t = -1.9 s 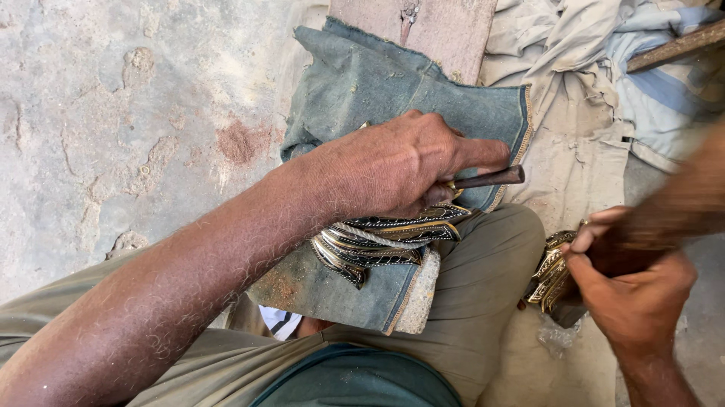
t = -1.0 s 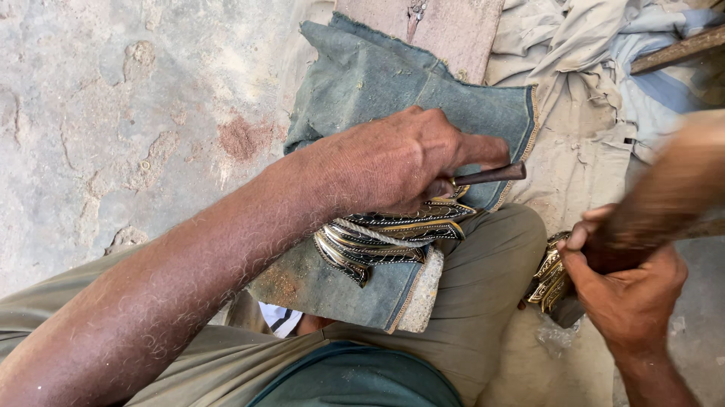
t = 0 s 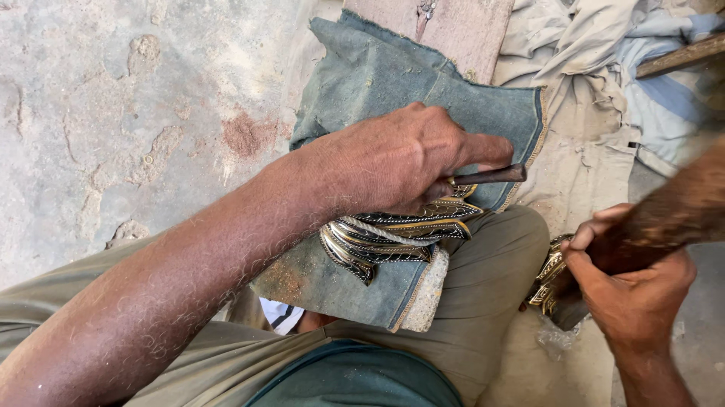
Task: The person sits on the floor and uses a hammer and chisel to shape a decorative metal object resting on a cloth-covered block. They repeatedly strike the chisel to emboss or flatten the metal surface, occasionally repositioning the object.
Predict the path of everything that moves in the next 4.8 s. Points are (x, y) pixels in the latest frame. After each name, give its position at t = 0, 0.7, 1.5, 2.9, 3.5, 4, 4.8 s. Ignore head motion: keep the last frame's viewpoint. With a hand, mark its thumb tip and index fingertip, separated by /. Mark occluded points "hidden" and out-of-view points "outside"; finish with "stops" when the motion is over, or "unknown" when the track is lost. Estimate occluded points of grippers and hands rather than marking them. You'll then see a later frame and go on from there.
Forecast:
wooden mallet stick: (657, 220) (609, 203) (622, 209) (657, 211) (605, 217) hidden hidden
dark metal chisel: (487, 176) (484, 174) (481, 178) (473, 171) (462, 154) (268, 177) (275, 100)
large brass lotus ornament: (390, 224) (390, 224) (390, 224) (390, 224) (390, 224) (388, 198) (395, 199)
white holding cord: (383, 233) (383, 233) (383, 233) (383, 233) (383, 233) (357, 203) (341, 216)
left hand: (453, 184)/(505, 154) (448, 183)/(510, 150) (450, 183)/(505, 150) (444, 179)/(489, 147) (422, 172)/(466, 152) (303, 210)/(292, 155) (286, 132)/(294, 110)
right hand: (568, 239)/(592, 215) (567, 244)/(585, 228) (561, 247)/(580, 233) (575, 243)/(597, 229) (531, 263)/(551, 237) (503, 256)/(516, 227) (447, 223)/(450, 200)

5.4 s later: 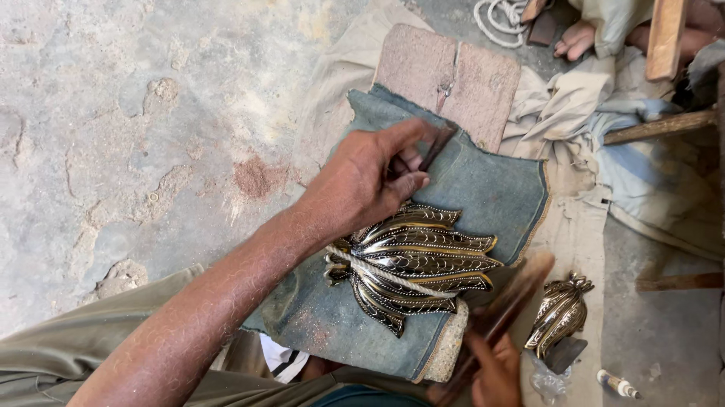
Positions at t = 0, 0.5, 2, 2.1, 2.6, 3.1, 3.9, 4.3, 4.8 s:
wooden mallet stick: (498, 317) (609, 185) (560, 198) (631, 167) (589, 199) (585, 183) (654, 126) (639, 125) (605, 123)
dark metal chisel: (435, 148) (435, 150) (445, 162) (447, 165) (443, 161) (437, 157) (430, 161) stops
left hand: (425, 179)/(433, 146) (419, 176)/(430, 145) (427, 181)/(455, 141) (417, 186)/(444, 151) (417, 184)/(447, 145) (419, 183)/(438, 142) (413, 192)/(428, 147) stops
right hand: (470, 331)/(477, 311) (578, 258)/(605, 223) (567, 255)/(584, 208) (568, 251)/(590, 209) (582, 254)/(602, 226) (602, 249)/(602, 209) (608, 230)/(627, 209) (606, 232)/(626, 209) (600, 223)/(620, 194)

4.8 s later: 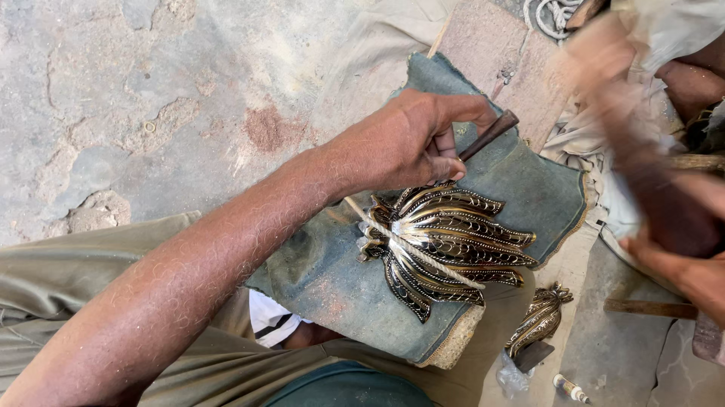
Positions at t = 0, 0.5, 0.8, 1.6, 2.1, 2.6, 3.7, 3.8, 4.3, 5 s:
wooden mallet stick: (640, 147) (601, 152) (687, 116) (676, 106) (636, 91) (566, 115) (560, 102) (655, 59) (565, 95) outside
dark metal chisel: (486, 138) (474, 133) (472, 135) (459, 130) (455, 129) (444, 130) (434, 135) (427, 135) (421, 136) (413, 141)
left hand: (458, 171)/(485, 124) (456, 170)/(476, 120) (454, 172)/(471, 120) (448, 169)/(460, 117) (444, 172)/(455, 129) (433, 170)/(443, 129) (431, 178)/(440, 133) (429, 175)/(434, 132) (421, 175)/(424, 130) (414, 177)/(419, 133)
right hand: (607, 239)/(633, 216) (610, 233)/(623, 195) (618, 223)/(635, 191) (617, 205)/(614, 146) (614, 190)/(610, 129) (617, 188)/(602, 121) (604, 160)/(582, 99) (603, 145)/(619, 65) (618, 137)/(627, 56) (633, 136)/(668, 70)

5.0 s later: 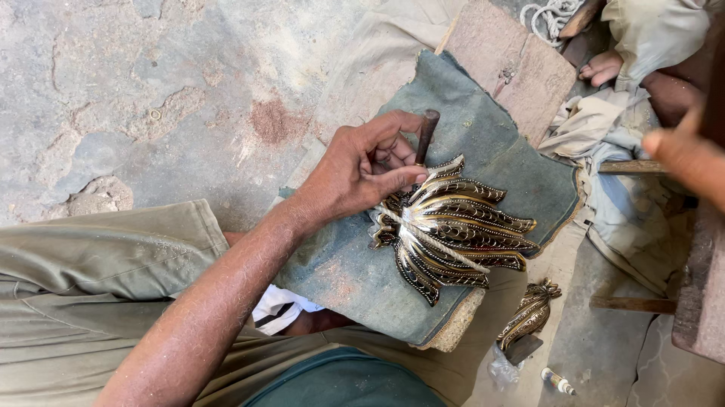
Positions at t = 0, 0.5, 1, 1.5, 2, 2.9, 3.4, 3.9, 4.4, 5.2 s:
wooden mallet stick: (714, 85) (581, 95) (670, 168) (619, 218) (548, 209) (573, 262) (591, 275) (617, 274) (623, 255) (620, 249)
dark metal chisel: (425, 139) (421, 142) (460, 131) (516, 147) (509, 151) (548, 201) (536, 206) (541, 203) (541, 197) (531, 194)
left hand: (424, 174)/(430, 132) (419, 179)/(431, 134) (449, 165)/(453, 137) (486, 165)/(522, 133) (494, 157)/(518, 139) (531, 203)/(566, 193) (515, 208)/(547, 197) (525, 202)/(558, 197) (517, 202)/(563, 186) (500, 198)/(552, 181)
right hand: (623, 148)/(658, 88) (633, 148)/(673, 117) (612, 199)/(653, 157) (544, 264)/(584, 225) (546, 266)/(574, 231) (504, 285)/(531, 263) (536, 279)/(550, 272) (560, 275)/(583, 271) (559, 276)/(575, 263) (558, 268)/(574, 255)

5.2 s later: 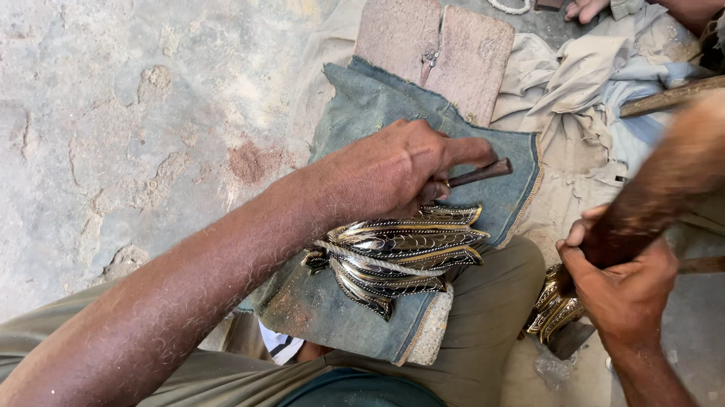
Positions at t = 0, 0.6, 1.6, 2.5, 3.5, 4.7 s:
wooden mallet stick: (648, 203) (631, 206) (630, 218) (557, 189) (577, 171) (572, 181)
dark metal chisel: (478, 174) (472, 177) (464, 169) (456, 166) (444, 162) (435, 160)
left hand: (446, 188)/(496, 152) (432, 189)/(483, 153) (436, 189)/(481, 146) (420, 179)/(472, 142) (402, 187)/(449, 147) (404, 185)/(441, 144)
right hand: (571, 244)/(587, 225) (551, 244)/(569, 223) (556, 235)/(578, 216) (555, 231)/(568, 209) (545, 225)/(557, 200) (557, 224)/(567, 197)

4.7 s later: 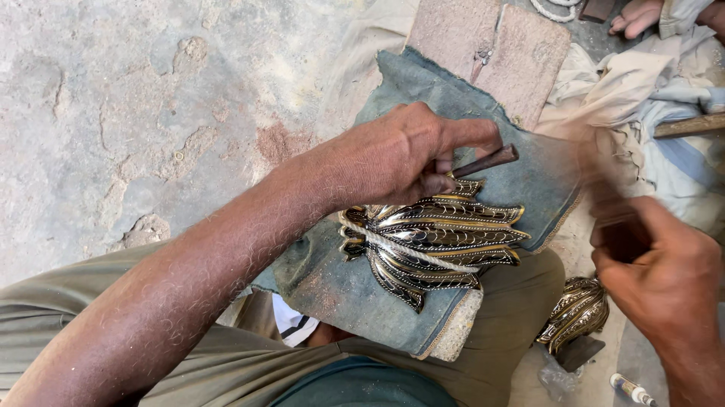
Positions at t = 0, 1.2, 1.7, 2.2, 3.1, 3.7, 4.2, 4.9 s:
wooden mallet stick: (606, 198) (635, 336) (651, 382) outside (424, 123) (395, 133) (553, 179) (660, 214)
dark metal chisel: (484, 163) (334, 177) (267, 189) (278, 234) (329, 222) (311, 212) (312, 206) (288, 159)
large brass lotus ornament: (431, 239) (431, 239) (453, 243) (427, 260) stops
white holding cord: (403, 249) (409, 236) (397, 219) (364, 240) (388, 275) stops
left hand: (447, 184)/(493, 147) (345, 205)/(339, 159) (285, 212)/(274, 197) (298, 260)/(282, 238) (329, 241)/(341, 208) (305, 234)/(314, 217) (312, 210)/(316, 202) (311, 157)/(306, 154)
right hand: (585, 237)/(599, 213) (653, 287)/(627, 281) (540, 317)/(564, 323) outside (479, 229)/(506, 184) (441, 213)/(472, 171) (484, 218)/(523, 167) (571, 185)/(600, 159)

